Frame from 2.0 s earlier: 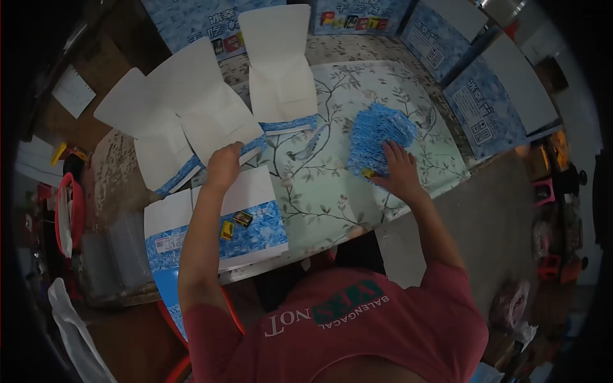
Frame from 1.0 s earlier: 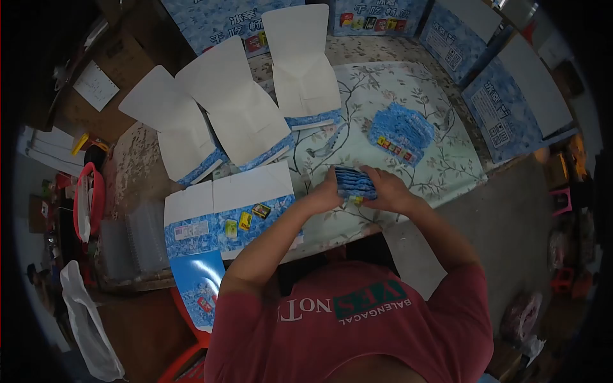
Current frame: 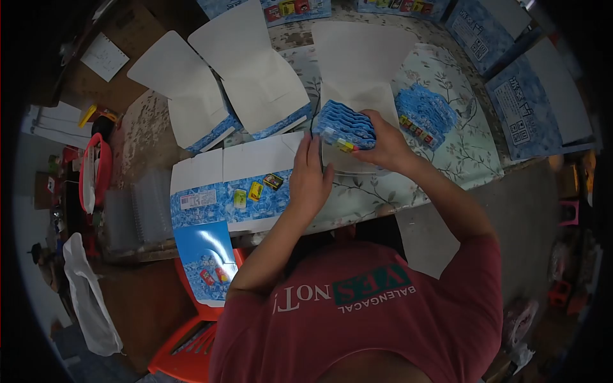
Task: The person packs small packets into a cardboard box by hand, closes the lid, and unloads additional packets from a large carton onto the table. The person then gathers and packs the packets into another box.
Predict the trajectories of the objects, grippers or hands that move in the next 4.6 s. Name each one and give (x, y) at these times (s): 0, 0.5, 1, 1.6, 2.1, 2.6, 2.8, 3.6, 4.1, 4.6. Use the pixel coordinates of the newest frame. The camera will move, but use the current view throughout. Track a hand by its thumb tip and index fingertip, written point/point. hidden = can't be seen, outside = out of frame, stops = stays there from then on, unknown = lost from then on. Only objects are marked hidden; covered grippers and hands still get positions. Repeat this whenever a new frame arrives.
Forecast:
blue and white display box: (356, 120) (363, 120) (369, 122) (362, 130) (364, 124) (369, 128) (368, 129) (368, 132) stops
stack of blue packets: (345, 127) (358, 127) (368, 150) (367, 163) (377, 161) (368, 171) (375, 169) (364, 170) stops
stack of blue packets: (422, 118) (422, 118) (422, 118) (423, 115) (415, 115) (424, 117) (431, 118) (365, 148) stops
left hand: (328, 162)/(319, 139) (327, 162)/(316, 134) (338, 161)/(328, 137) (329, 151)/(324, 136) (384, 176)/(378, 139) (382, 181)/(380, 154) (380, 188)/(380, 157) (332, 147)/(331, 139) stops
right hand: (355, 154)/(361, 113) (367, 152)/(376, 114) (360, 156)/(356, 123) (419, 117)/(430, 98) (414, 137)/(421, 110) (425, 143)/(434, 117) (428, 144)/(441, 123) (342, 132)/(352, 123) (429, 101)/(443, 86) (430, 121)/(444, 103)

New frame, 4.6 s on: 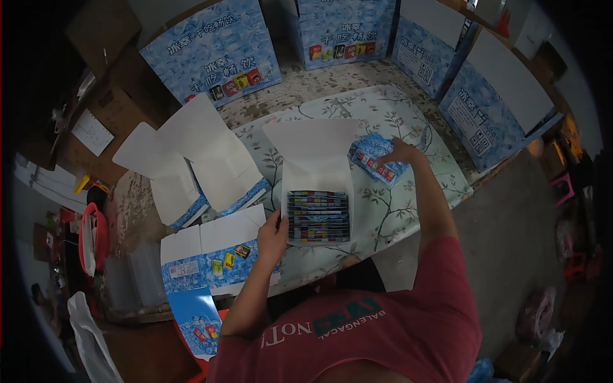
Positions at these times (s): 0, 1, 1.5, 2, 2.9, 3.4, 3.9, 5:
blue and white display box: (317, 194) (305, 208) (308, 206) (315, 199) (312, 194) (313, 192) (314, 194) (317, 206)
stack of blue packets: (379, 158) (379, 189) (385, 194) (396, 183) (291, 183) (292, 179) (301, 186) (316, 194)
left hand: (286, 218)/(283, 209) (286, 220)/(284, 214) (286, 220)/(283, 213) (291, 214)/(285, 207) (280, 204)/(280, 203) (278, 204)/(279, 202) (285, 204)/(284, 203) (286, 221)/(281, 231)
right hand: (379, 166)/(394, 143) (401, 171)/(406, 169) (402, 192)/(416, 173) (406, 186)/(417, 172) (317, 177)/(306, 163) (315, 183)/(305, 159) (318, 188)/(316, 172) (353, 198)/(362, 206)

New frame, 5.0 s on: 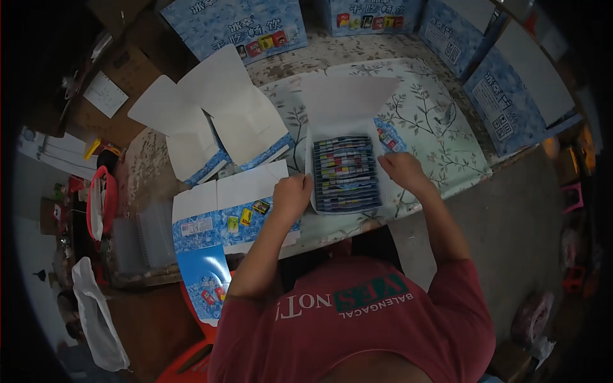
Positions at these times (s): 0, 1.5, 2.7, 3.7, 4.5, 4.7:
blue and white display box: (344, 163) (344, 166) (343, 170) (343, 179) stops
small stack of blue packets: (389, 136) (334, 139) (342, 143) hidden hidden hidden
left hand: (311, 176)/(304, 187) (343, 174)/(335, 158) (322, 140)/(317, 139) (322, 202)/(324, 181) (319, 225)/(326, 202) (324, 221)/(316, 187)
right hand: (381, 159)/(389, 168) (348, 128)/(348, 122) (361, 162)/(367, 149) (361, 211)/(356, 184) (357, 225)/(348, 207) (359, 222)/(348, 206)

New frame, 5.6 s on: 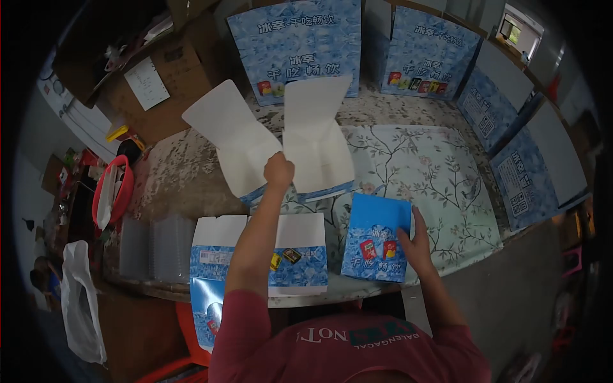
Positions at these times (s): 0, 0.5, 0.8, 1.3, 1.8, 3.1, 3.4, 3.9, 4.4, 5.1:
blue and white display box: (377, 237) (377, 238) (382, 217) (243, 166) stops
blue and white display box: (318, 158) (379, 134) stops
blue and white display box: (249, 165) (322, 126) stops
left hand: (285, 163)/(284, 163) (358, 218)/(341, 207) (353, 226)/(346, 207) (223, 168)/(218, 160) (253, 195)/(245, 173) (405, 259)/(410, 237) (408, 264)/(410, 242) (403, 265)/(406, 246) (392, 272)/(396, 255) (385, 276)/(390, 261)
right hand: (400, 230)/(416, 208) (396, 259)/(400, 242) (406, 240)/(408, 223) (253, 163)/(258, 154) (382, 228)/(375, 218) (405, 347)/(405, 346) (414, 348)/(413, 347) (415, 336)/(414, 335) (417, 312)/(416, 313) (401, 310)/(398, 313)

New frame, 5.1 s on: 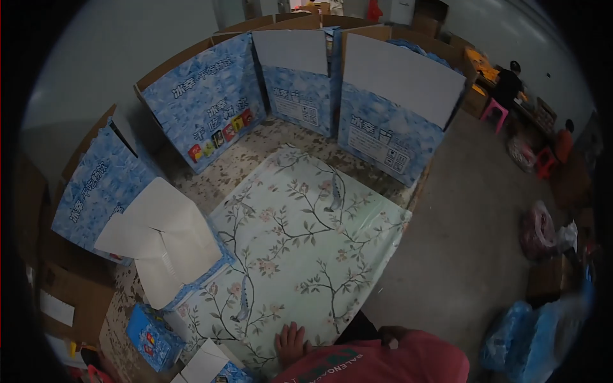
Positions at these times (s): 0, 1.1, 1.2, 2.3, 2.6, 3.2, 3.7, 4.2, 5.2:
left hand: (309, 344)/(302, 330) (334, 276)/(328, 261) (324, 285)/(317, 271) (199, 284)/(182, 273) (240, 284)/(229, 272) (247, 284)/(233, 270) (249, 281)/(236, 271) (248, 280)/(236, 271) (238, 285)/(227, 272)
right hand: (370, 325)/(371, 327) (447, 117)/(455, 99) (446, 120)/(453, 104) (201, 115)/(193, 101) (164, 87)/(157, 70) (104, 289)/(97, 285) (152, 367)/(147, 367) (157, 360)/(152, 360) (176, 109)/(173, 104)

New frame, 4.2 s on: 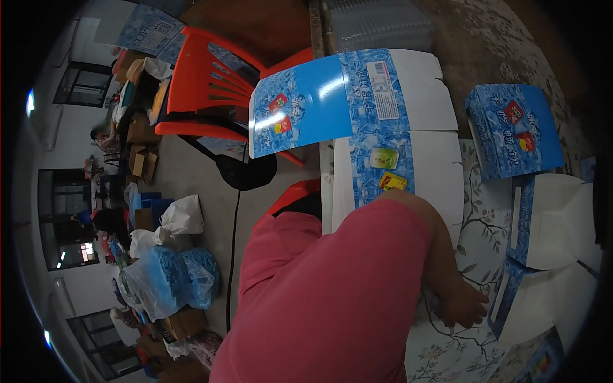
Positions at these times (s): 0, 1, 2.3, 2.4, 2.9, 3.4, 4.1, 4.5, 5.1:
left hand: (449, 327)/(468, 323) (452, 333)/(471, 334) (450, 329)/(468, 334) (450, 329)/(468, 335) (507, 317)/(514, 299) unknown

